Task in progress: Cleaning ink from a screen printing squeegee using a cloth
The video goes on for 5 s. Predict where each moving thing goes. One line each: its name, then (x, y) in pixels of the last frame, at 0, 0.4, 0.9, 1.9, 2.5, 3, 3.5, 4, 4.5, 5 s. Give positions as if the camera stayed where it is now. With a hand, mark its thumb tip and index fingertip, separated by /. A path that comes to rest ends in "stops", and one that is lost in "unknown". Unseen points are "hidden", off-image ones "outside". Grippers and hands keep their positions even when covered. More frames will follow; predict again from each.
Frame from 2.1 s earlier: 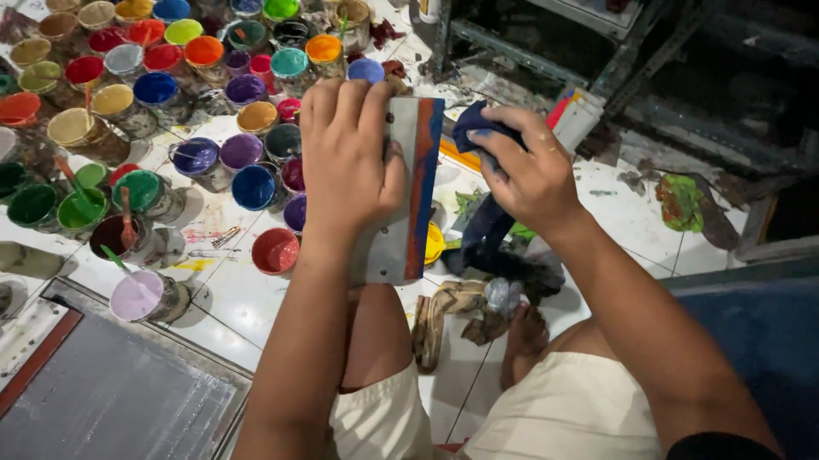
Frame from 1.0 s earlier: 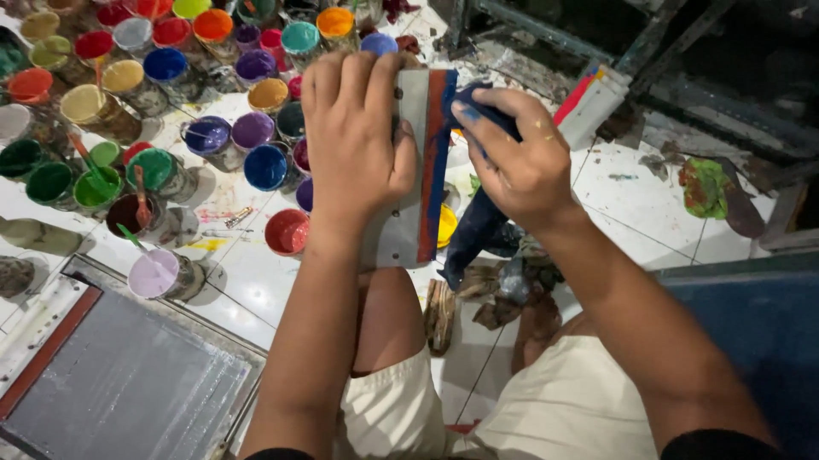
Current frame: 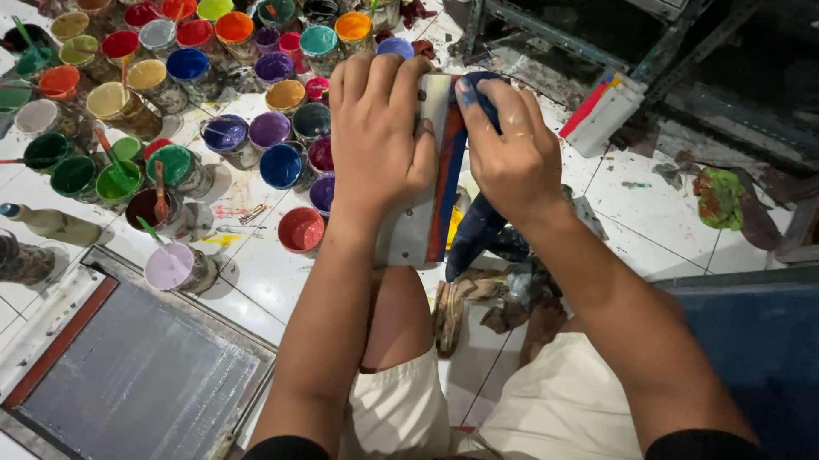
metal squeegee with inky red blade: (417, 171) (414, 166) (402, 161) (403, 162) (402, 163) (408, 162) (418, 162) stops
dark blue cloth: (479, 204) (469, 232) (456, 244) (450, 249) (458, 266) (527, 215) (563, 173) (583, 168) (574, 181) (573, 189)
left hand: (428, 123)/(421, 69) (424, 120)/(415, 68) (405, 112)/(391, 66) (413, 109)/(395, 68) (406, 108)/(395, 65) (411, 107)/(400, 65) (421, 111)/(408, 66) (418, 115)/(411, 69) stops
right hand: (478, 102)/(463, 87) (463, 134)/(449, 121) (443, 188)/(431, 173) (445, 261)/(449, 260) (462, 275)/(473, 276) (556, 154)/(555, 148) (632, 122)/(633, 108) (634, 126)/(633, 114) (645, 163)/(594, 137) (586, 161)/(586, 139)

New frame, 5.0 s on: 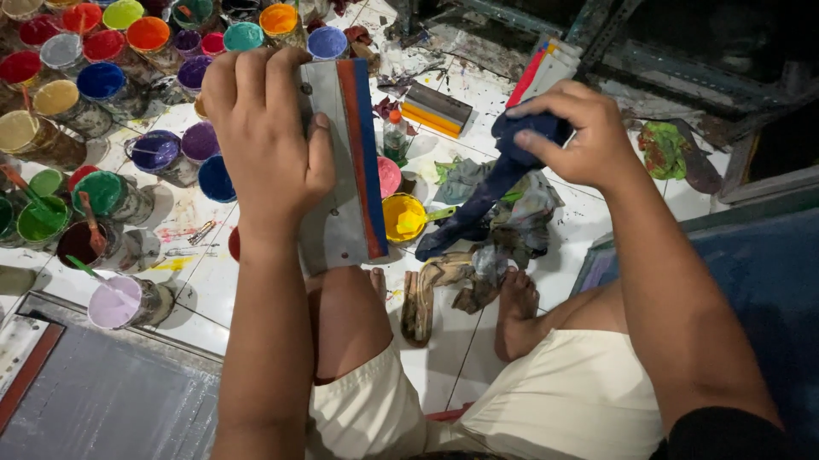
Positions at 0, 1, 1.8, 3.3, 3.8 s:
dark blue cloth: (509, 166) (432, 174) (396, 146) (409, 222) (407, 253)
left hand: (323, 119)/(305, 61) (341, 123)/(323, 64) (330, 123)/(309, 63) (313, 116)/(294, 65) (305, 116)/(285, 63)
right hand: (518, 137)/(514, 114) (430, 111)/(412, 85) (365, 109)/(368, 53) (388, 169)/(385, 163) (403, 222)/(381, 224)

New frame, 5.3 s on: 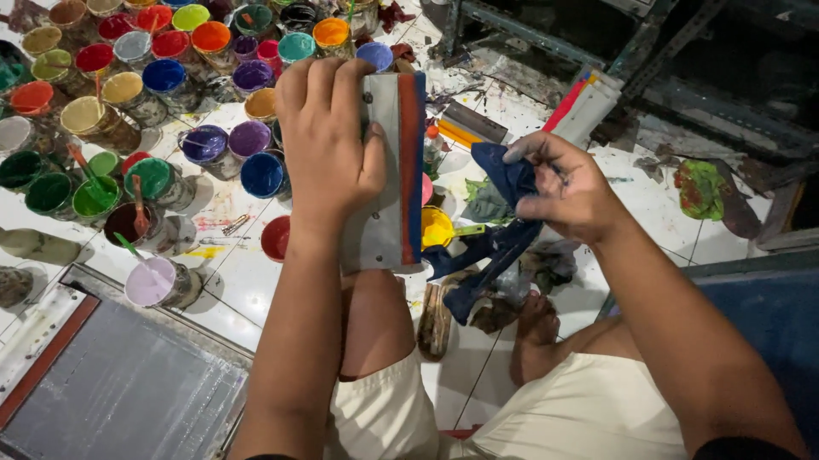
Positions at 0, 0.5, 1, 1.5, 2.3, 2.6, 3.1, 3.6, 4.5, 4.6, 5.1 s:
metal squeegee with inky red blade: (379, 171) (383, 170) (381, 171) (399, 173) (405, 173) (404, 173) (402, 174) (399, 174) (384, 174) stops
dark blue cloth: (505, 217) (509, 198) (512, 207) (499, 211) (485, 181) (476, 194) (469, 188) (470, 188) (460, 218) (444, 233) (437, 248)
left hand: (377, 126)/(368, 73) (382, 126)/(373, 75) (380, 127)/(370, 73) (401, 130)/(389, 75) (409, 128)/(408, 75) (404, 128)/(398, 76) (406, 131)/(402, 75) (401, 130)/(399, 74) (384, 129)/(377, 72) (382, 129)/(374, 74) (386, 127)/(384, 75)
right hand: (520, 213)/(515, 160) (525, 171)/(504, 152) (508, 196)/(503, 178) (500, 185)/(489, 144) (466, 112)/(458, 98) (460, 124)/(452, 101) (468, 106)/(457, 89) (462, 114)/(454, 91) (443, 170)/(447, 160) (431, 193)/(444, 193) (432, 213)/(437, 218)

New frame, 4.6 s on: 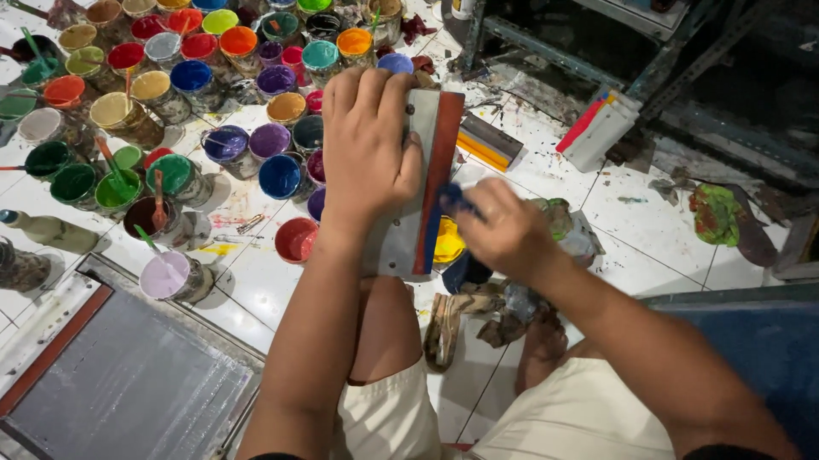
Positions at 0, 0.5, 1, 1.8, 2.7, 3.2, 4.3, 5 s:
metal squeegee with inky red blade: (411, 181) (414, 180) (419, 181) (419, 181) (422, 181) (416, 180) (408, 181) (394, 185)
dark blue cloth: (463, 243) (456, 258) (458, 262) (452, 273) (458, 248) (469, 238) (451, 274) (497, 215)
left hand: (412, 139)/(409, 86) (417, 137)/(419, 87) (424, 135)/(418, 86) (422, 136)/(417, 88) (428, 135)/(425, 86) (420, 135)/(415, 86) (411, 133)/(408, 87) (387, 116)/(389, 87)
right hand: (453, 203)/(466, 204) (453, 223)/(458, 228) (449, 233)/(453, 232) (449, 251)/(448, 256) (456, 221)/(460, 226) (469, 179)/(469, 176) (462, 292)/(466, 294) (503, 143)/(501, 126)

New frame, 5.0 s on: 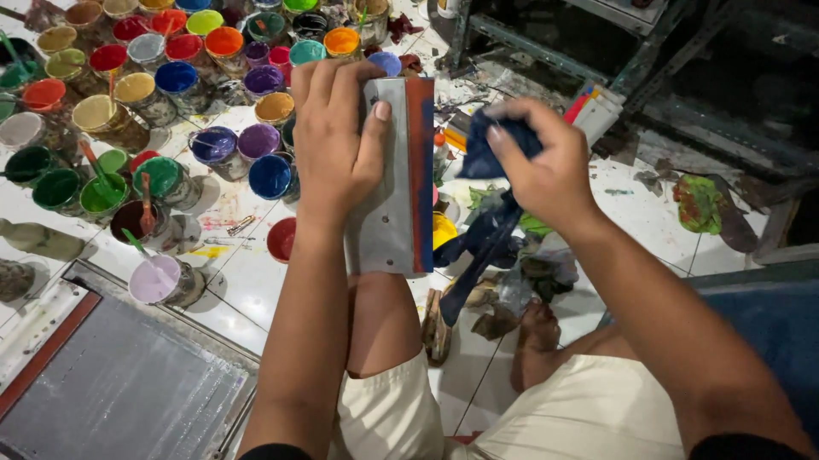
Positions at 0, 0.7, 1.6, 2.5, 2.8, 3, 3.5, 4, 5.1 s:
metal squeegee with inky red blade: (388, 175) (399, 177) (392, 173) (400, 173) (402, 173) (403, 172) (414, 176) (408, 176) (369, 168)
dark blue cloth: (489, 204) (478, 174) (456, 259) (496, 224) (497, 221) (498, 212) (499, 192) (470, 197) (439, 291)
left hand: (379, 105)/(380, 79) (407, 115)/(401, 82) (392, 108)/(380, 79) (406, 111)/(390, 79) (409, 111)/(390, 79) (410, 112)/(392, 78) (428, 119)/(416, 84) (418, 119)/(410, 83) (358, 99)/(351, 74)
right hand: (493, 133)/(490, 116) (469, 102)/(466, 80) (464, 243)/(452, 227) (519, 209)/(499, 188) (506, 200)/(533, 155) (508, 189)/(517, 161) (491, 144)/(499, 120) (477, 134)/(466, 109) (452, 300)/(435, 293)

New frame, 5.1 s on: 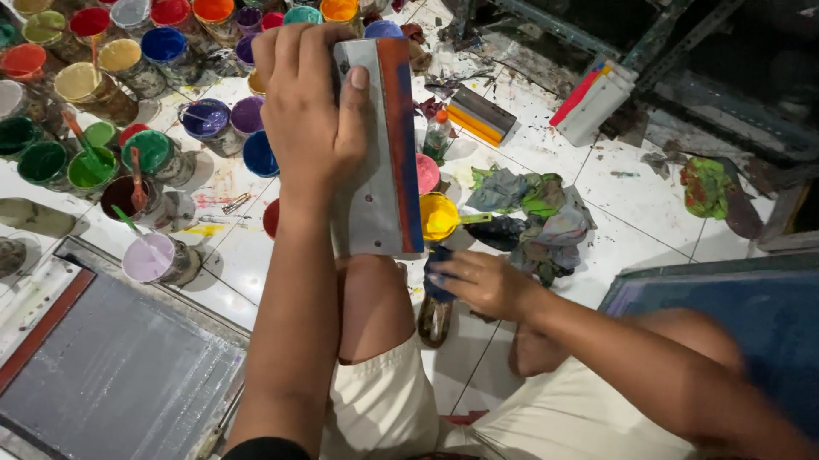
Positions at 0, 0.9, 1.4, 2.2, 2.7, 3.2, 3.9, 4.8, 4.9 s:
metal squeegee with inky red blade: (369, 147) (392, 133) (374, 139) (460, 162) (433, 141) (442, 159) (444, 157) (445, 164) (446, 163)
dark blue cloth: (439, 275) (543, 198) (529, 210) stops
stained gray rag: (553, 240) (553, 240) (553, 240) (553, 240) (545, 236) (538, 215) (527, 173) (529, 166) (529, 166)
left hand: (357, 70)/(348, 40) (380, 74)/(355, 19) (372, 62)/(345, 41) (433, 96)/(415, 89) (440, 109)/(420, 100) (459, 140)/(442, 127) (457, 142)/(441, 126) (455, 152)/(439, 137) (459, 148)/(443, 133)
right hand: (453, 285)/(435, 278) (560, 187)/(563, 170) (569, 231)/(595, 229) (577, 249)/(581, 247) (517, 273)/(512, 278) (515, 238)/(519, 242) (501, 227)/(503, 209) (556, 188)/(557, 189) (561, 174)/(567, 174)

